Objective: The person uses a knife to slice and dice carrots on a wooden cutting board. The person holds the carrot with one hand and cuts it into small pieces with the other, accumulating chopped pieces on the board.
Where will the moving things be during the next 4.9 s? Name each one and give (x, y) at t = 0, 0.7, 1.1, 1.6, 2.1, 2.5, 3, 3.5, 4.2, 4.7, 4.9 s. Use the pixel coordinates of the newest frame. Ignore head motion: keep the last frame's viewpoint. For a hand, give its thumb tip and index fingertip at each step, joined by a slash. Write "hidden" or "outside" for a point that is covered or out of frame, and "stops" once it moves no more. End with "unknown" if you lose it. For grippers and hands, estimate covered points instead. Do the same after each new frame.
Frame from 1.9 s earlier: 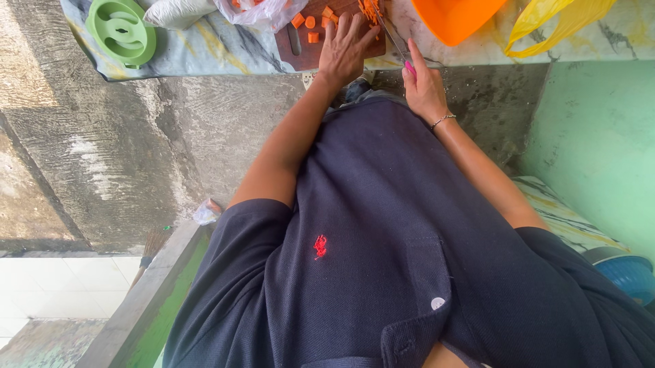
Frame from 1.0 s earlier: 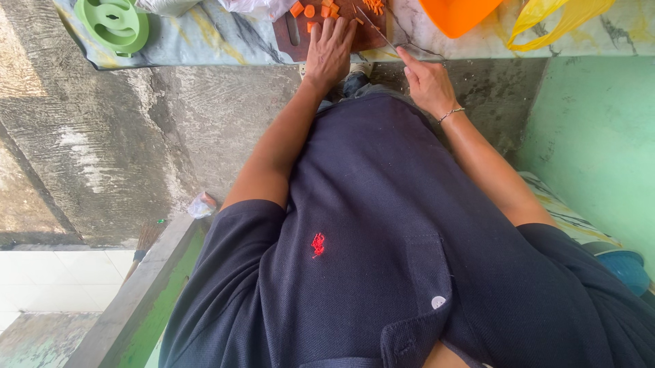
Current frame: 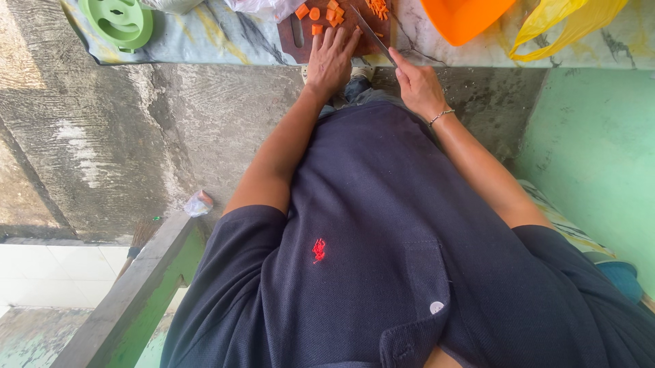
knife with pink handle: (380, 43) (376, 44) (371, 38) (380, 29) (400, 38) (400, 45) (388, 46) (380, 40) (369, 40) stops
left hand: (344, 57)/(356, 26) (343, 55)/(356, 26) (345, 56)/(357, 27) (344, 55)/(355, 27) (355, 52)/(372, 23) (356, 52)/(368, 25) (348, 56)/(353, 26) (348, 57)/(356, 25) (350, 59)/(354, 22) (348, 61)/(353, 26) (347, 60)/(353, 27)
right hand: (397, 69)/(390, 46) (393, 71)/(387, 47) (388, 70)/(381, 42) (391, 52)/(387, 25) (412, 67)/(412, 40) (413, 71)/(410, 46) (409, 72)/(399, 52) (400, 73)/(395, 43) (382, 80)/(383, 47) (381, 84)/(381, 49) (381, 82)/(377, 48)

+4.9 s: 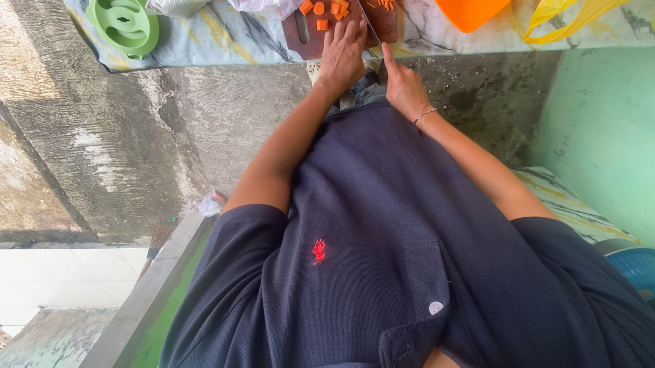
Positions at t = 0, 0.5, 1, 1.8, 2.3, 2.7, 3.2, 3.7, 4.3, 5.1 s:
knife with pink handle: (375, 34) (376, 27) (392, 29) (391, 37) (388, 38) (376, 33) (344, 19) (346, 24) (346, 22) (359, 32)
left hand: (357, 55)/(361, 21) (353, 56)/(361, 22) (351, 53)/(364, 7) (368, 40)/(377, 0) (364, 42)/(372, 6) (387, 88)/(388, 74) (367, 60)/(375, 67) (366, 60)/(371, 71) (366, 62)/(370, 73) (376, 62)/(379, 73)
right hand: (391, 76)/(387, 41) (390, 60)/(390, 28) (403, 62)/(414, 24) (405, 65)/(413, 23) (405, 67)/(413, 25) (394, 67)/(414, 27) (422, 81)/(420, 58) (457, 89)/(457, 69) (492, 90)/(497, 85) (454, 117)/(465, 127)

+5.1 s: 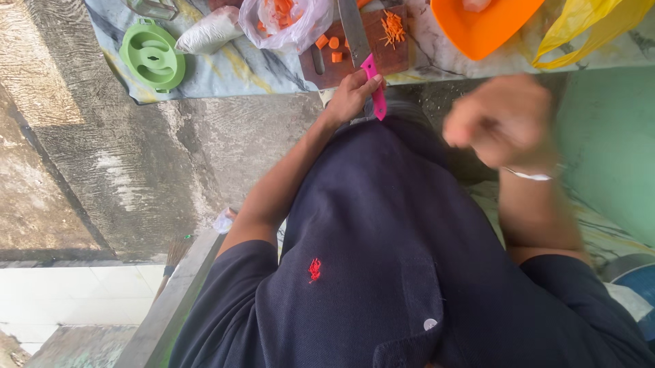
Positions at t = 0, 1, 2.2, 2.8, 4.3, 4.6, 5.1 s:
knife with pink handle: (361, 51) (378, 52) (385, 50) (383, 45) (386, 48) (379, 50) (389, 40)
left hand: (378, 78)/(381, 89) (354, 36)/(344, 22) (363, 37)/(362, 30) (366, 43)/(366, 32) (370, 46)/(370, 39) (369, 46)/(369, 39) (365, 43)/(367, 35)
right hand: (449, 128)/(461, 137) (394, 75)/(398, 74) (398, 78)/(398, 46) (396, 79)/(394, 47) (398, 91)/(397, 56) (392, 90)/(390, 58) (405, 82)/(401, 48)

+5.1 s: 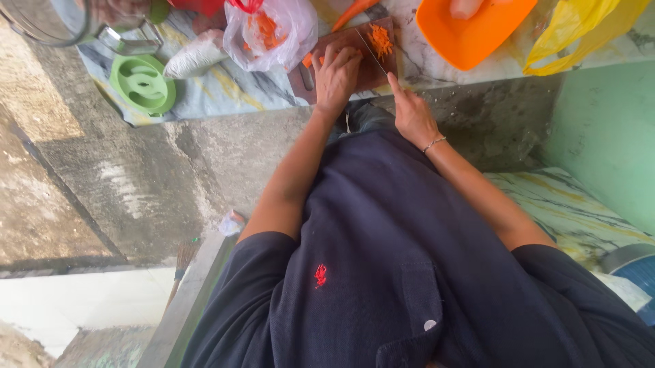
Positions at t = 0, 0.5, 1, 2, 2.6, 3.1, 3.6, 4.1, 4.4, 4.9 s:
knife with pink handle: (380, 63) (375, 120) (377, 101) (374, 67) (362, 75) (362, 78) (365, 81) (365, 81) (367, 80) (366, 74)
left hand: (356, 67)/(358, 59) (356, 123)/(361, 115) (359, 106)/(364, 98) (355, 88)/(356, 69) (349, 75)/(350, 72) (349, 79)/(351, 75) (350, 82)/(351, 76) (348, 86)/(352, 74) (348, 85)/(353, 73) (349, 95)/(350, 68)
right hand: (398, 102)/(392, 72) (394, 149)/(384, 123) (394, 133)/(387, 105) (394, 106)/(386, 76) (389, 109)/(374, 79) (392, 109)/(374, 81) (393, 110)/(376, 83) (391, 110)/(376, 82) (393, 108)/(380, 81) (394, 99)/(378, 74)

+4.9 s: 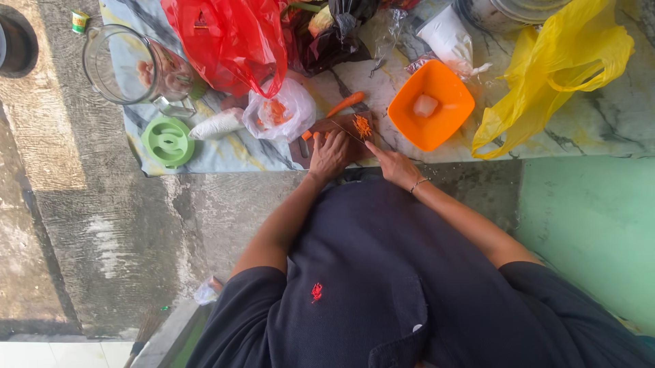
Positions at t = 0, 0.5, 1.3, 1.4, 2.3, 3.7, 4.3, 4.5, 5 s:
knife with pink handle: (358, 140) (354, 134) (356, 124) (356, 123) (361, 122) (358, 119) (359, 120) (360, 121) (359, 129)
white plastic bag of carrot scraps: (279, 111) (279, 111) (279, 111) (279, 111) (275, 104) (260, 127) stops
wooden cutting board: (332, 140) (332, 140) (327, 129) (328, 127) (335, 123) stops
left hand: (345, 156)/(347, 135) (345, 161)/(350, 136) (312, 140)/(302, 132) (294, 145)/(279, 137) (251, 130)/(248, 135) (351, 125)/(350, 122) stops
right hand: (380, 160)/(367, 140) (374, 157)/(363, 135) (374, 151)/(365, 129) (374, 150)/(365, 128) (374, 150)/(369, 128) (367, 146)/(364, 122) (370, 148)/(367, 125) (370, 151)/(367, 127) (372, 157)/(367, 132)

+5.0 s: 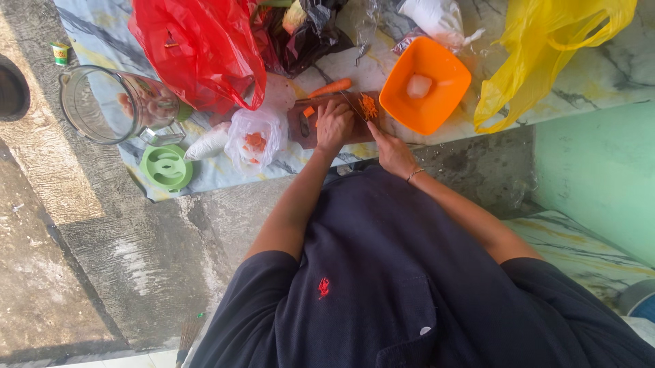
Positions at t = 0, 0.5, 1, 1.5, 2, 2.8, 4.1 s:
left hand: (351, 116)/(351, 115) (352, 117)/(352, 116) (349, 123)/(347, 118) (318, 108)/(313, 98) (323, 116)/(314, 99) (344, 129)/(346, 108) (342, 131)/(346, 110)

